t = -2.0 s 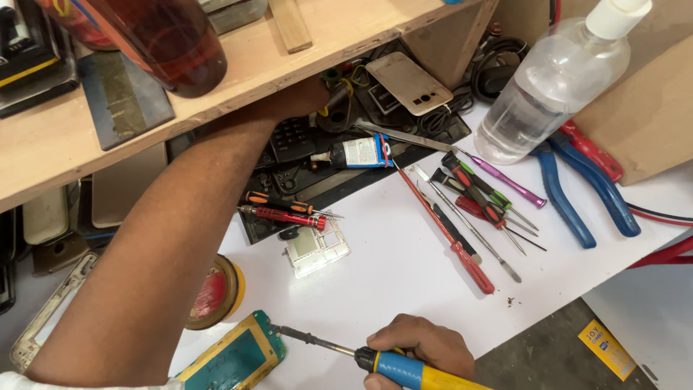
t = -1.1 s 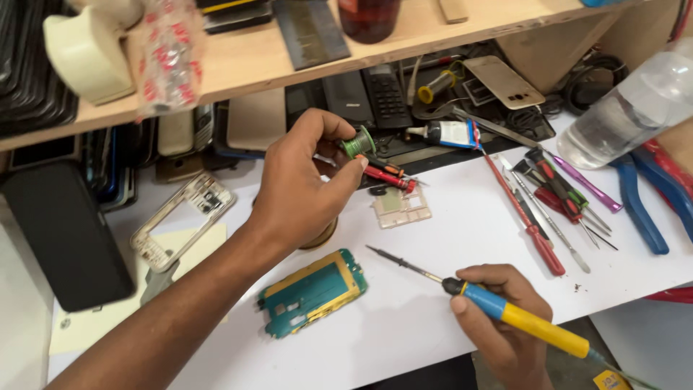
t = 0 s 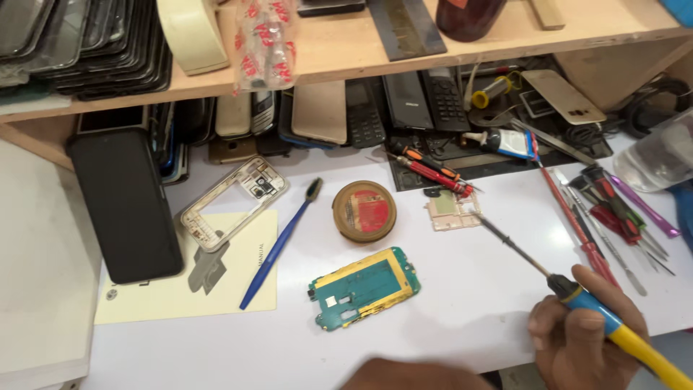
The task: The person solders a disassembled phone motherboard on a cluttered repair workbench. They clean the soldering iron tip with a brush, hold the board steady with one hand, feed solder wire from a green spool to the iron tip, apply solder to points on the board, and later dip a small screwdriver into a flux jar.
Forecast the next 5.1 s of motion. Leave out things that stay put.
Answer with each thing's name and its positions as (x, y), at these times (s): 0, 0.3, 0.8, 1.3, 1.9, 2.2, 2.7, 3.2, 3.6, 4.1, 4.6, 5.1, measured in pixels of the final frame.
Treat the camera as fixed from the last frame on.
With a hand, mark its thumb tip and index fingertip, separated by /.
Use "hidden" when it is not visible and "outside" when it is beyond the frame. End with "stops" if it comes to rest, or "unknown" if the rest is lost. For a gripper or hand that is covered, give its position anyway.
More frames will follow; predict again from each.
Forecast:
blue and yellow soldering iron: (570, 292) (560, 281) (537, 279) (536, 280) (566, 291) (591, 292) (586, 301) (580, 303) (580, 302) (585, 289) (551, 224) (545, 224)
green solder wire spool: (445, 260) (455, 294) (461, 308) (465, 318) (417, 270) (405, 265) (410, 282) (413, 287) (413, 287) (395, 278) (399, 287) (404, 292)
right hand: (588, 309)/(582, 283) (527, 309)/(553, 273) (490, 316)/(527, 269) (494, 307)/(524, 270) (610, 314)/(564, 266) (613, 307)/(584, 288) (610, 309)/(587, 303) (603, 311)/(583, 304) (600, 310)/(583, 303) (592, 292)/(593, 282) (532, 232)/(546, 213) (527, 234)/(543, 218)

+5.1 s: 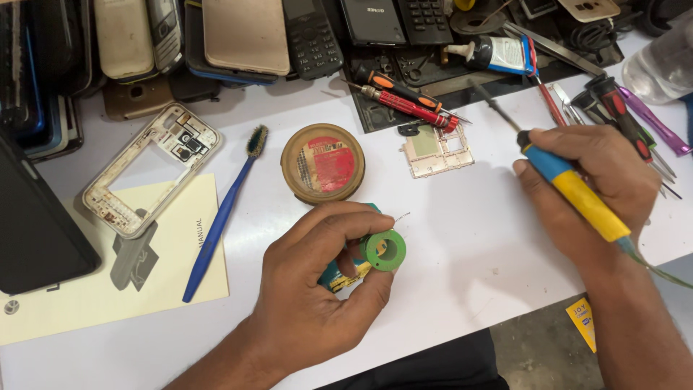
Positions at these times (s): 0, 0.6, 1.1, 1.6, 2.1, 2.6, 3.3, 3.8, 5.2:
blue and yellow soldering iron: (536, 154) (531, 158) (524, 160) (517, 162) (543, 148) (541, 150) (605, 129) (594, 195) (581, 213)
green solder wire spool: (383, 249) (381, 251) (382, 250) (384, 253) (384, 254) (382, 251) (386, 248) (389, 244) (405, 256)
left hand: (385, 268)/(384, 224) (381, 273)/(383, 228) (381, 271)/(383, 227) (385, 276)/(386, 228) (385, 274)/(387, 229) (386, 272)/(385, 228) (388, 269)/(389, 223) (392, 263)/(388, 216) (405, 278)/(407, 227)
right hand: (515, 167)/(534, 147) (506, 171)/(526, 149) (506, 165)/(524, 143) (506, 168)/(525, 146) (518, 161)/(542, 139) (519, 160)/(541, 136) (606, 157)/(614, 138) (644, 193)/(588, 208) (624, 214)/(577, 225)

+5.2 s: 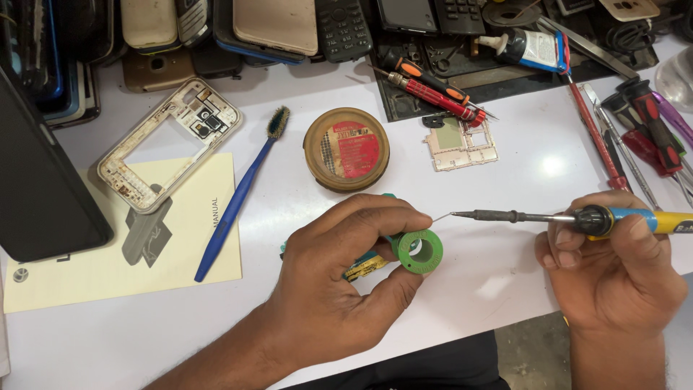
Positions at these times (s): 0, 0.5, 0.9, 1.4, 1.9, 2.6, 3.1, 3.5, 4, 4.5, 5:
green solder wire spool: (418, 250) (416, 252) (414, 247) (416, 251) (417, 249) (417, 252) (418, 253) (418, 253) (410, 243) (308, 122) (377, 121)
left hand: (417, 273)/(423, 221) (414, 277)/(422, 225) (414, 272)/(415, 219) (416, 275)/(419, 223) (416, 275)/(420, 223) (416, 276)/(421, 223) (415, 277)/(422, 225) (416, 278)/(422, 226) (406, 265)/(410, 213) (326, 143)/(302, 101) (358, 206)/(330, 192)
right hand: (641, 223)/(590, 232) (635, 227)/(588, 230) (641, 227)/(590, 229) (639, 230)/(588, 234) (643, 230)/(592, 233) (642, 232)/(596, 230) (641, 233)/(590, 234) (641, 233)/(589, 234) (645, 231)/(591, 232) (642, 231)/(590, 226) (637, 239)/(598, 231)

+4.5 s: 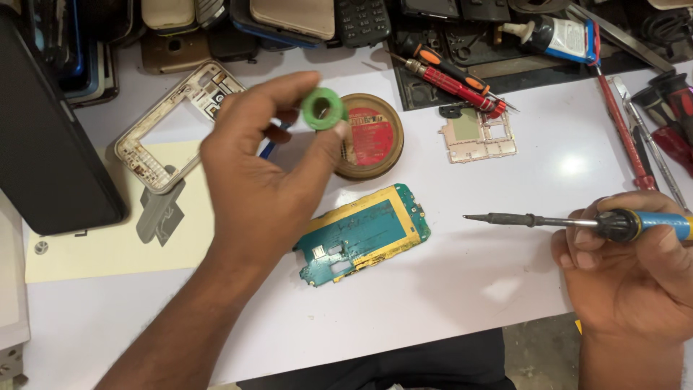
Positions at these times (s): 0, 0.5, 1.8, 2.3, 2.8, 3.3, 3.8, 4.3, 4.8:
blue and yellow soldering iron: (617, 225) (618, 227) (644, 300) (644, 297) (637, 294) (642, 292) (636, 292) (634, 292) (641, 295)
green solder wire spool: (323, 109) (391, 111) stops
teal and gold phone motherboard: (361, 234) (361, 234) (392, 234) stops
left hand: (340, 132)/(317, 88) (370, 196)/(342, 181) (389, 276)/(378, 205) (390, 274)/(379, 207) (391, 274)/(377, 214) stops
right hand: (667, 236)/(611, 229) (661, 244)/(619, 234) (645, 334)/(663, 287) (645, 332)/(665, 288) (636, 325)/(660, 290) (638, 321)/(667, 289) (633, 320)/(654, 288) (635, 321)/(659, 290) (639, 323)/(665, 290)

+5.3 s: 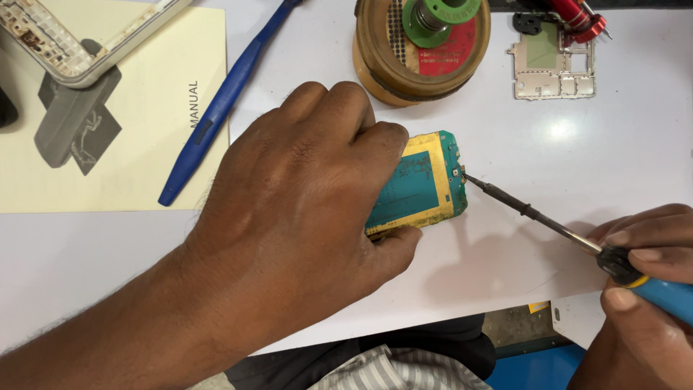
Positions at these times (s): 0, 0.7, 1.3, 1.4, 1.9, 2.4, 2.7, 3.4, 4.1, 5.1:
blue and yellow soldering iron: (614, 262) (615, 261) (612, 259) (611, 260) (612, 261) (612, 261) (612, 262) (585, 220) (570, 206) (582, 219)
teal and gold phone motherboard: (410, 184) (409, 184) (408, 184) (406, 184) (407, 184) (409, 183) (407, 184) (372, 171) (350, 180) (371, 161)
left hand: (398, 231)/(380, 163) (398, 233)/(381, 159) (396, 232)/(377, 166) (395, 231)/(376, 164) (394, 229)/(379, 160) (397, 231)/(384, 154) (395, 231)/(380, 160) (360, 217)/(341, 152) (400, 122)/(350, 7) (364, 208)/(348, 115)
right hand: (604, 286)/(636, 262) (602, 286)/(637, 262) (605, 286)/(633, 255) (606, 287)/(635, 256) (604, 287)/(637, 257) (605, 288)/(636, 261) (603, 287)/(636, 256) (600, 239)/(615, 205) (597, 228)/(595, 199) (602, 234)/(612, 211)

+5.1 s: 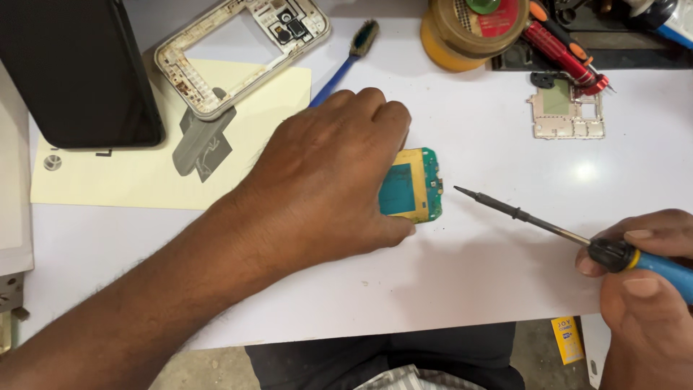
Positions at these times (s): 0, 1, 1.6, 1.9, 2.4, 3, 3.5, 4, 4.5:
blue and yellow soldering iron: (609, 253) (614, 261) (611, 263) (610, 263) (612, 266) (619, 267) (615, 266) stops
teal and gold phone motherboard: (406, 187) (421, 190) stops
left hand: (398, 230)/(388, 148) (409, 232)/(404, 153) (406, 232)/(404, 152) (408, 232)/(405, 149) (409, 233)/(404, 152) stops
right hand: (629, 268)/(639, 247) (634, 279)/(653, 245) (626, 281)/(645, 241) (629, 279)/(650, 249) (630, 281)/(648, 247) (635, 282)/(652, 258) (633, 283)/(647, 247) (634, 282)/(651, 261) (629, 279)/(645, 245)

